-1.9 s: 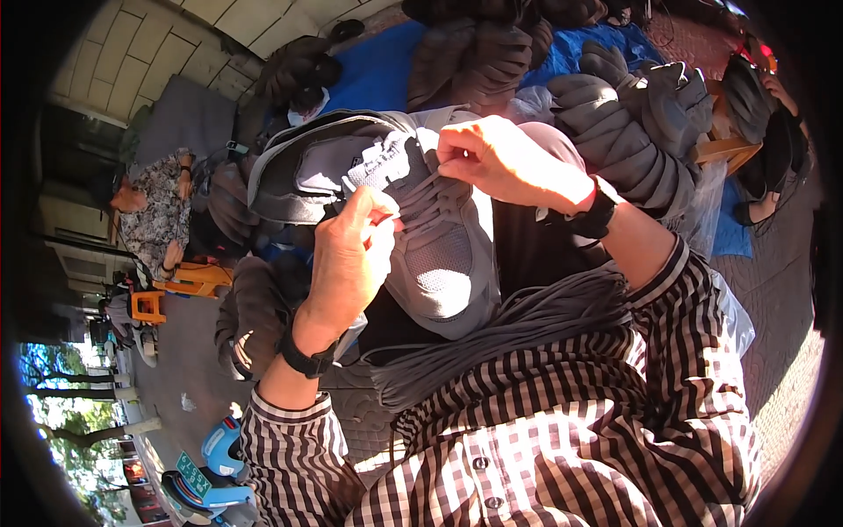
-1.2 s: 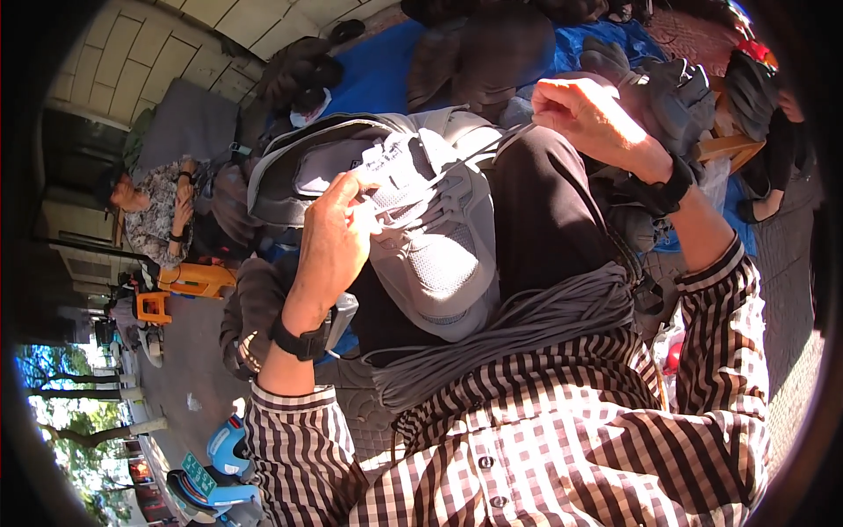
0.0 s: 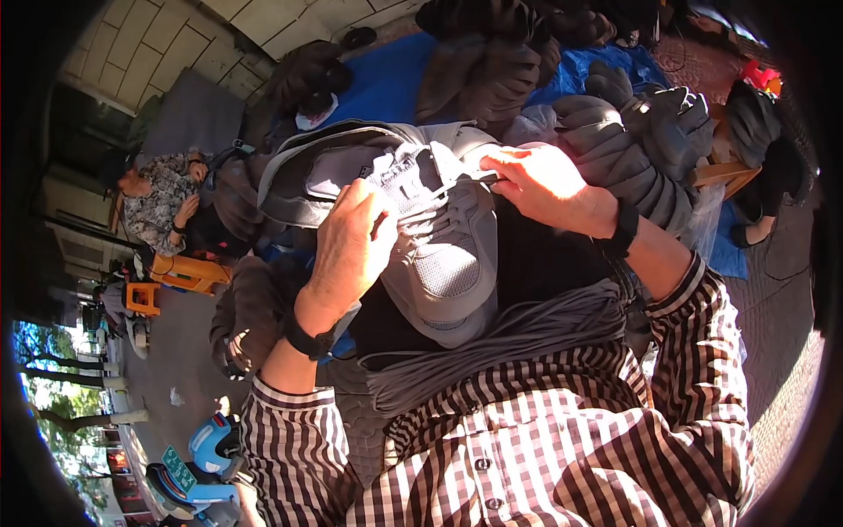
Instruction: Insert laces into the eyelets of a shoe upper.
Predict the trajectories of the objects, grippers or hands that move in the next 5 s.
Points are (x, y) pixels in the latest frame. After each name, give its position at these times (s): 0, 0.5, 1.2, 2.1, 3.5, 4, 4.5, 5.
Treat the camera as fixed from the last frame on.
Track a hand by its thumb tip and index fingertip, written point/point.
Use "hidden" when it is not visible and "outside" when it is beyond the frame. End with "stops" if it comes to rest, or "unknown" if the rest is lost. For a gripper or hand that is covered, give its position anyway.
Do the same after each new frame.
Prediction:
grey shoelace: (432, 200) (424, 206) (420, 208) (423, 206) (424, 218) stops
left hand: (383, 221)/(383, 208) (352, 240)/(361, 234) (327, 252)/(326, 237) (275, 305)/(275, 304) (269, 296)/(269, 294) (269, 297)/(269, 290) (357, 230)/(355, 221) (344, 237)/(353, 238)
right hand: (502, 185)/(486, 167) (542, 159)/(530, 148) (623, 147)/(620, 142) (613, 165)/(608, 153) (472, 184)/(466, 181) (457, 181)/(446, 166) (464, 184)/(466, 178) (458, 179)/(464, 175)

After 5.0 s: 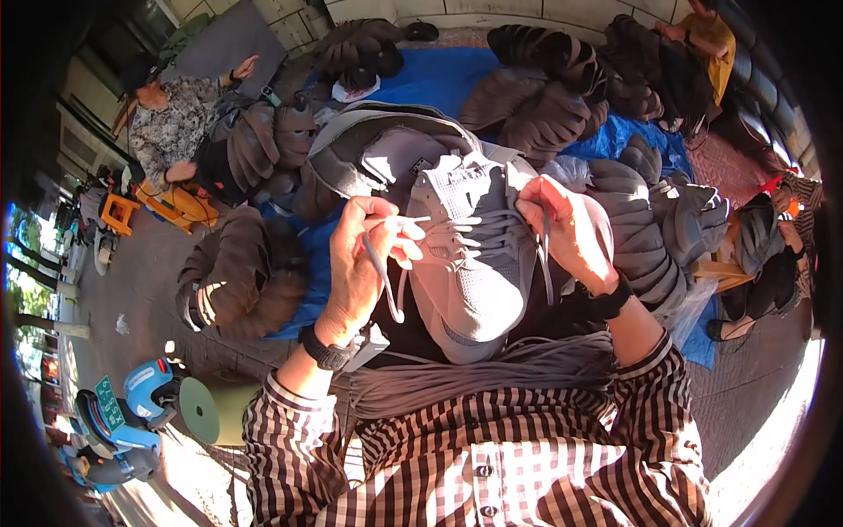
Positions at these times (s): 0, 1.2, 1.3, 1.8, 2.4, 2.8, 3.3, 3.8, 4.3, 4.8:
grey mesh shoe upper: (472, 256) (477, 258) (477, 260) (471, 254) (474, 257) (473, 263) (471, 270) (480, 267) (503, 314) (479, 254)
left hand: (395, 220)/(401, 223) (427, 198)/(435, 211) (437, 198)/(440, 213) (414, 222)/(431, 204) (408, 224)/(435, 204) (405, 229)/(427, 213) (425, 219)/(419, 213) (452, 208)/(464, 193) (698, 265)/(676, 253) (418, 203)/(406, 197)
right hand: (521, 204)/(527, 203) (520, 209)/(527, 204) (518, 209)/(526, 203) (536, 210)/(533, 194) (522, 210)/(500, 188) (522, 214)/(503, 195) (510, 212)/(513, 209) (491, 203)/(486, 200) (340, 404)/(327, 383) (516, 308)/(508, 298)

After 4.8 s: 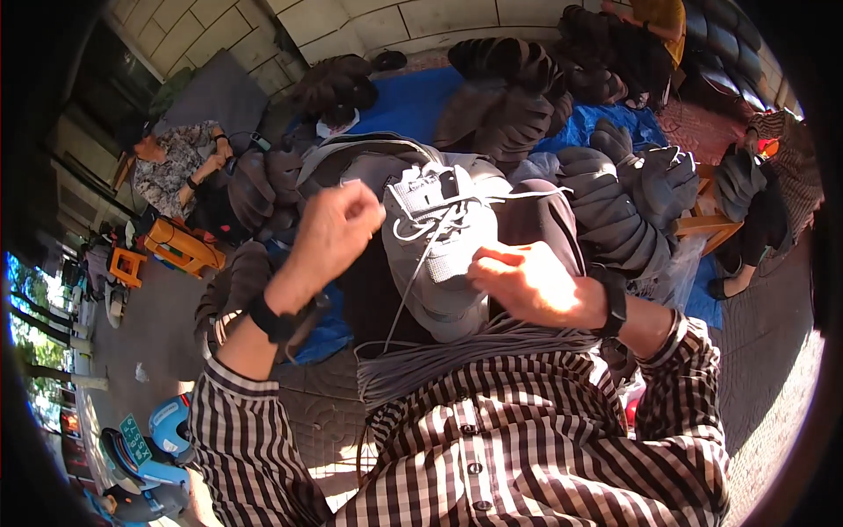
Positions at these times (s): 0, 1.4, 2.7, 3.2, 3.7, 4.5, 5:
grey mesh shoe upper: (440, 244) (435, 250) (436, 255) (442, 252) (445, 252) (444, 246) (469, 265)
grey shoelace: (437, 216) (425, 217) (424, 227) (439, 224) (446, 213) (446, 211) (566, 146)
left hand: (382, 210)/(372, 208) (350, 229)/(342, 235) (392, 209)/(392, 202) (405, 225)/(406, 221) (410, 220)/(415, 206) (398, 199)/(407, 194) (574, 163)/(568, 116)
right hand: (484, 287)/(473, 278) (464, 205)/(461, 204) (444, 194)/(445, 189) (449, 196)/(453, 198) (499, 177)/(504, 185) (535, 164)/(531, 167) (589, 133)/(577, 129)

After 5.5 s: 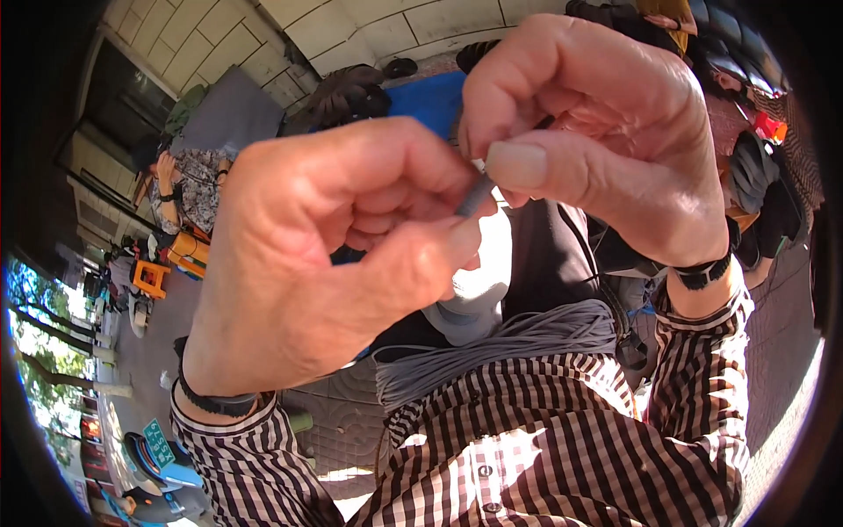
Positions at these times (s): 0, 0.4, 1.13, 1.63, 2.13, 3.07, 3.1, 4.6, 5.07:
grey mesh shoe upper: (477, 274) (477, 274) (456, 253) (453, 260) (454, 261) (457, 264) (456, 264) (458, 252) (456, 250)
grey shoelace: (474, 195) (435, 233) (442, 236) (444, 245) (443, 245) (455, 244) (454, 244) (469, 201) (466, 209)
left hand: (468, 213)/(458, 211) (417, 247)/(423, 251) (424, 198)/(423, 198) (430, 217)/(425, 211) (432, 223)/(426, 218) (441, 214)/(441, 208) (441, 214)/(442, 207) (436, 197)/(436, 189) (428, 210)/(428, 201)
right hand: (493, 176)/(478, 138) (463, 211)/(460, 184) (445, 189)/(444, 188) (442, 186)/(442, 186) (442, 193)/(442, 190) (469, 209)/(465, 200) (471, 209)/(467, 200) (614, 159)/(608, 136) (639, 174)/(636, 160)

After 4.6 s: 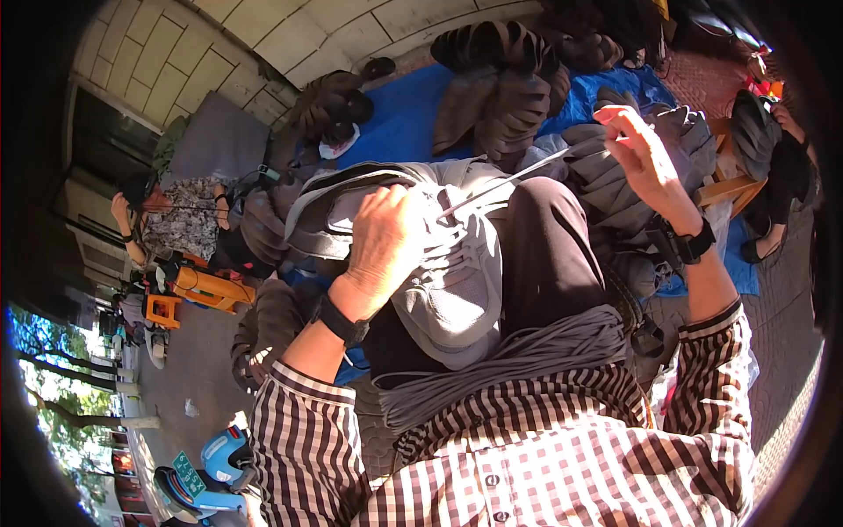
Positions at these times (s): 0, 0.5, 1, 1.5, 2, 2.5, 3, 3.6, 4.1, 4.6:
grey shoelace: (454, 211) (456, 215) (446, 234) (439, 242) (444, 232) (446, 233) (437, 239) (265, 355) (275, 282) (457, 234)
left hand: (416, 213)/(414, 206) (410, 228)/(409, 218) (409, 237)/(395, 234) (415, 248)/(416, 242) (413, 237)/(401, 232) (417, 236)/(403, 221) (388, 283)/(384, 276) (250, 351)/(250, 332) (271, 291)/(272, 268) (426, 207)/(425, 200)
right hand: (612, 144)/(602, 119) (641, 155)/(637, 140) (499, 217)/(492, 200) (507, 216)/(491, 205) (501, 185)/(490, 173) (585, 192)/(584, 183) (599, 201)/(592, 185) (287, 357)/(302, 342) (278, 276)/(287, 288) (540, 224)/(534, 224)

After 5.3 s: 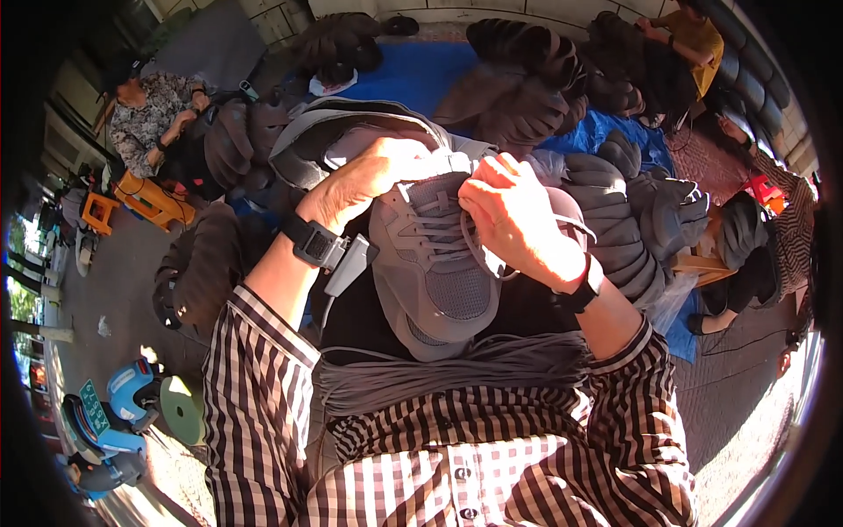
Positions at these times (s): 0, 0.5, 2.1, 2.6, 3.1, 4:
grey shoelace: (450, 232) (450, 237) (449, 208) (434, 209) (443, 216) (424, 221)
left hand: (437, 163)/(442, 177) (440, 161)/(448, 173) (397, 183)/(394, 184) (395, 246)/(394, 242) (390, 236)/(394, 239) (276, 260)/(280, 264)
right hand: (470, 204)/(474, 204) (461, 203)/(459, 198) (379, 370)/(379, 360) (455, 249)/(467, 234) (476, 203)/(481, 201) (465, 214)/(462, 195)

